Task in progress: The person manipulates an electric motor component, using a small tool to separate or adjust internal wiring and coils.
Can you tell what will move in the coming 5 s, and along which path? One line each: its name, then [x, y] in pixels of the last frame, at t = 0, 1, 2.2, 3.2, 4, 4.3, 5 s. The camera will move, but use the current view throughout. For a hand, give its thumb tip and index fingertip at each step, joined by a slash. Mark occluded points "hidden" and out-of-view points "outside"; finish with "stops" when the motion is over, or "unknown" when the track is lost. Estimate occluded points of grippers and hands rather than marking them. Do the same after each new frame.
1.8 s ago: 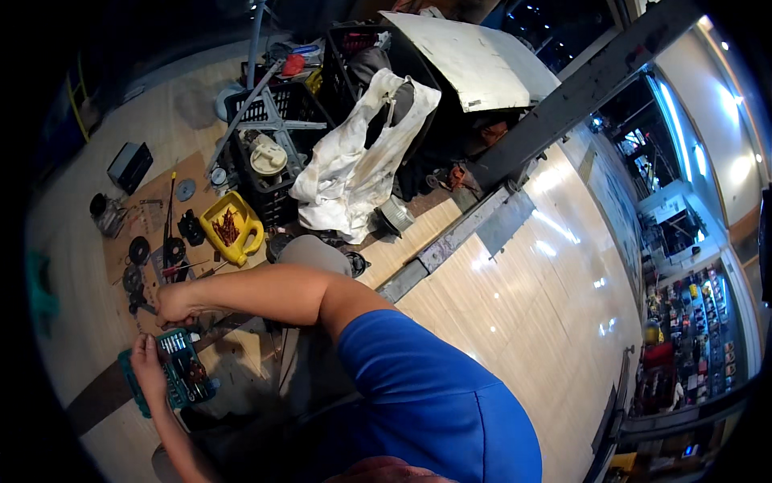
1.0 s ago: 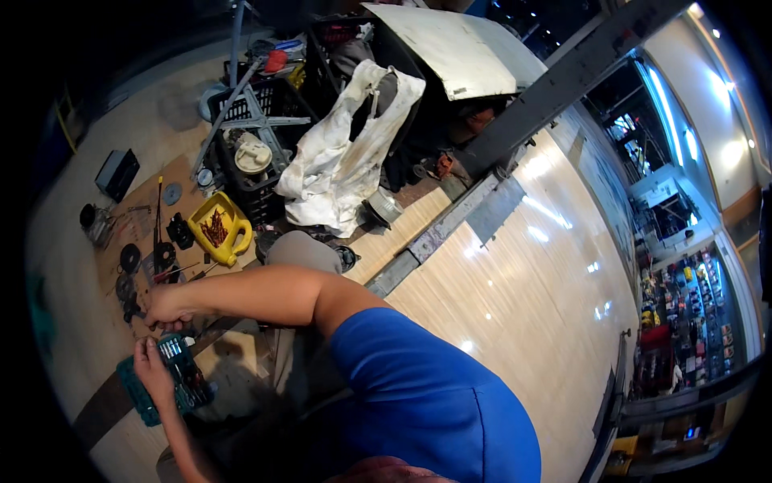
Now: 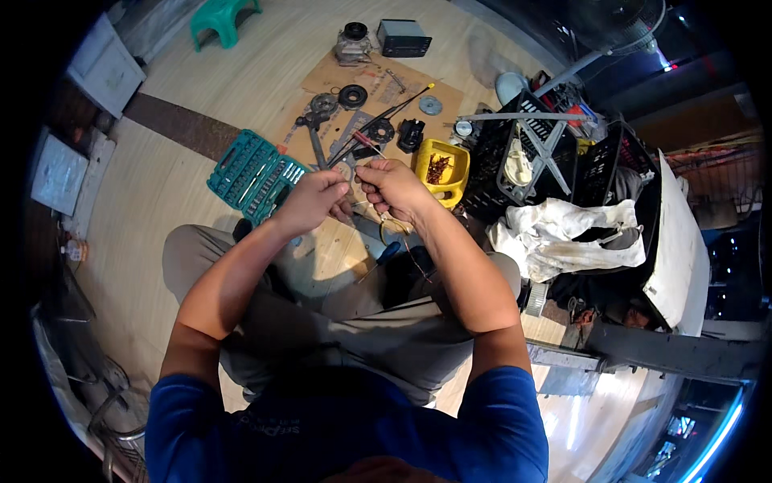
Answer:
thin copper wire: [392, 223] [332, 185] [334, 183] [320, 178] [342, 191] [319, 184] [340, 195]
left hand: [346, 184]/[349, 194] [330, 163]/[340, 163] [328, 162]/[343, 163] [310, 147]/[326, 144] [338, 184]/[343, 192] [319, 153]/[334, 152] [337, 196]/[340, 203]
right hand: [357, 169]/[363, 178] [338, 180]/[327, 182] [349, 189]/[350, 189] [327, 194]/[321, 202] [347, 176]/[352, 189] [327, 196]/[323, 206] [345, 191]/[349, 201]

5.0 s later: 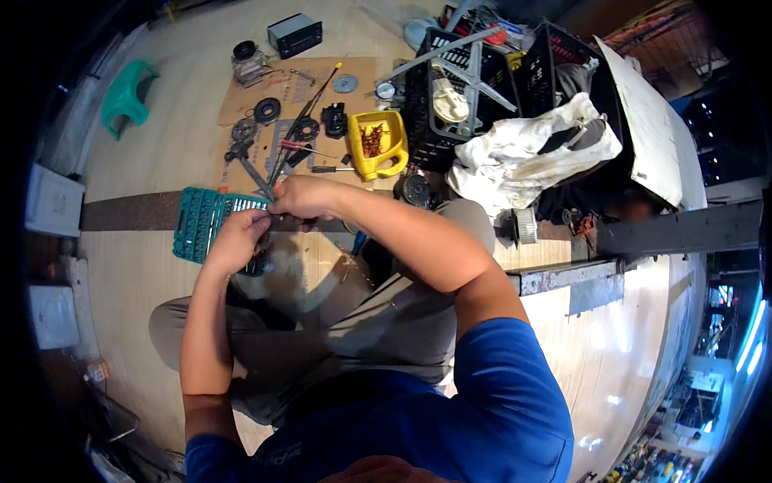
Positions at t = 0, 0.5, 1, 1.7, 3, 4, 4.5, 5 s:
thin copper wire: [269, 215] [241, 214] [265, 207] [246, 215] [273, 212] [267, 186] [340, 284] [364, 306]
left hand: [267, 218]/[273, 223] [220, 187]/[233, 178] [264, 209]/[271, 212] [230, 198]/[246, 198] [266, 213]/[268, 222] [236, 181]/[249, 182] [320, 326]/[325, 322] [310, 337]/[310, 331]
right hand: [272, 209]/[280, 217] [252, 233]/[259, 243] [266, 207]/[279, 204] [267, 223]/[279, 224] [274, 208]/[284, 216] [309, 270]/[318, 256] [326, 207]/[328, 215] [371, 211]/[372, 214]

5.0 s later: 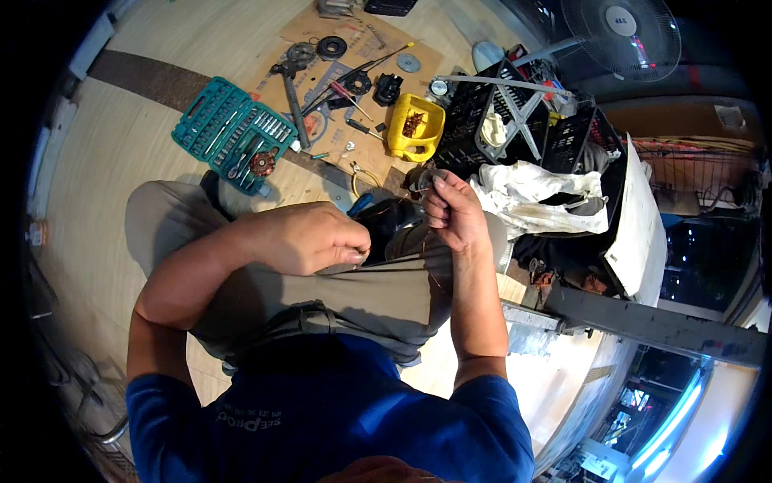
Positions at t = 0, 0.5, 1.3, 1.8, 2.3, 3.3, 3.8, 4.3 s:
thin copper wire: [410, 256] [383, 188] [363, 186] [356, 173] [370, 156] [349, 179] [375, 179] [386, 173]
left hand: [356, 266]/[350, 261] [347, 167]/[355, 180] [355, 153]/[355, 170] [326, 125]/[320, 139] [306, 90]/[311, 108] [299, 98]/[311, 117] [334, 134]/[331, 140] [333, 126]/[326, 134]
right hand: [441, 180]/[438, 182] [409, 184]/[398, 187] [371, 210]/[366, 199] [390, 200]/[388, 193] [434, 198]/[425, 202] [411, 199]/[363, 207] [429, 211]/[410, 199] [491, 211]/[464, 213]

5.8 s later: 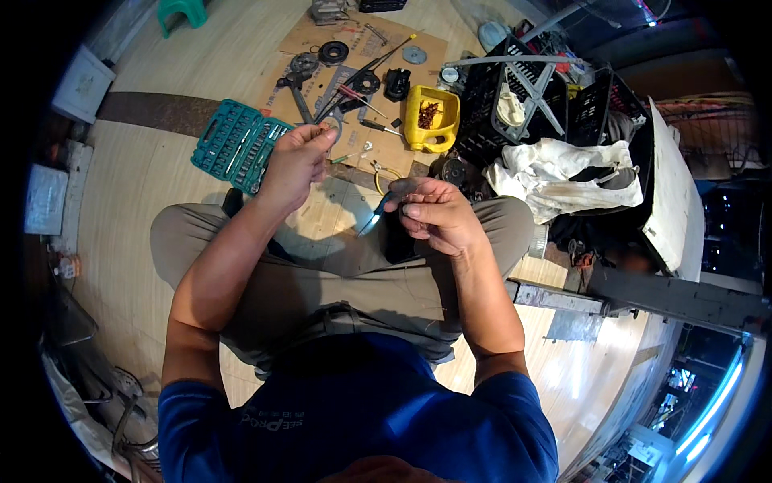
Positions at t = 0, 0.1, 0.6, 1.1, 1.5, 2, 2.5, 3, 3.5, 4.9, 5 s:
thin copper wire: [368, 181] [370, 179] [355, 160] [335, 150] [286, 128] [289, 149] [342, 201] [385, 203] [376, 199] [400, 223] [404, 223]
left hand: [333, 132]/[328, 138] [335, 133]/[331, 138] [348, 130]/[345, 140] [321, 106]/[321, 115] [276, 82]/[275, 91] [230, 94]/[232, 100] [360, 165]/[369, 173] [369, 170]/[370, 180] [355, 167]/[363, 184] [400, 194]/[411, 201] [401, 192]/[414, 197]
right hand: [411, 206]/[397, 191] [411, 210]/[396, 190] [440, 193]/[450, 163] [442, 328]/[462, 329] [458, 347]/[480, 319] [496, 337]/[497, 342] [475, 407]/[482, 390] [460, 274]/[461, 259] [447, 245]/[428, 240] [409, 253]/[402, 242] [412, 252]/[401, 237]

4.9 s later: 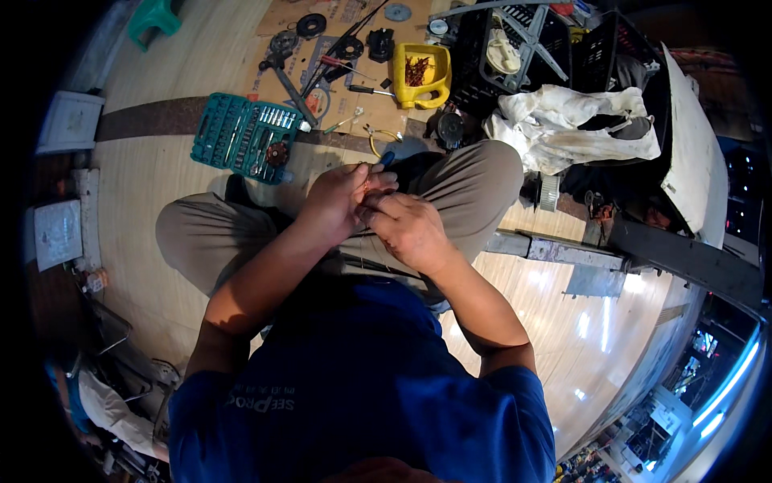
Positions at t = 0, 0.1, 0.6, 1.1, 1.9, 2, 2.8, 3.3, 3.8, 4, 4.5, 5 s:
thin copper wire: [368, 196] [370, 196] [358, 203] [368, 199] [387, 218] [389, 214] [378, 181] [368, 177] [394, 196] [392, 187] [390, 200] [404, 212]
left hand: [366, 166]/[380, 171] [365, 164]/[381, 167] [341, 138]/[351, 148] [341, 138]/[353, 147] [381, 213]/[386, 227] [385, 214]/[388, 228] [375, 168]/[390, 169] [341, 142]/[349, 149] [392, 201]/[392, 201] [392, 180]/[394, 175] [370, 151]/[378, 143] [367, 148]/[375, 143]
right hand: [378, 225]/[369, 215] [380, 224]/[366, 210] [400, 235]/[408, 194] [376, 217]/[381, 216] [395, 223]/[392, 217] [398, 215]/[395, 210] [382, 208]/[382, 187] [383, 211]/[384, 206] [406, 190]/[420, 188] [395, 203]/[403, 192] [452, 218]/[460, 196] [479, 262]/[480, 239]

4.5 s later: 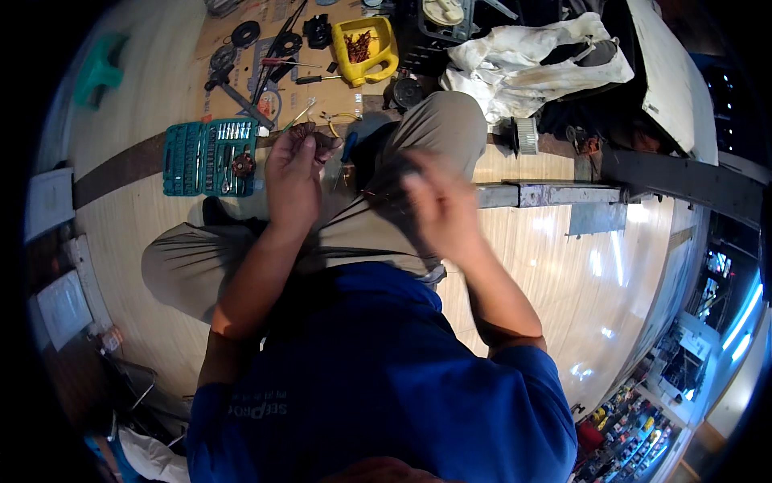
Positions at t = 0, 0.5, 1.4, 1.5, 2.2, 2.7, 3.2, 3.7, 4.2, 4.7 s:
thin copper wire: [344, 181] [367, 189] [213, 61] [182, 59] [239, 53] [256, 114] [280, 127] [294, 121] [305, 128] [300, 142]
left hand: [311, 138]/[316, 128] [306, 136]/[313, 129] [173, 37]/[170, 40] [147, 42]/[145, 46] [200, 27]/[221, 20] [224, 114]/[247, 104] [270, 120]/[281, 124] [287, 109]/[294, 117] [303, 123]/[308, 123] [294, 128]/[303, 127]
right hand: [408, 182]/[411, 157] [463, 221]/[459, 197] [579, 295]/[580, 300] [577, 311]/[575, 318] [517, 227]/[521, 213] [272, 99]/[262, 78] [289, 121]/[285, 119] [302, 113]/[313, 107] [313, 121]/[318, 111] [312, 127]/[313, 116]

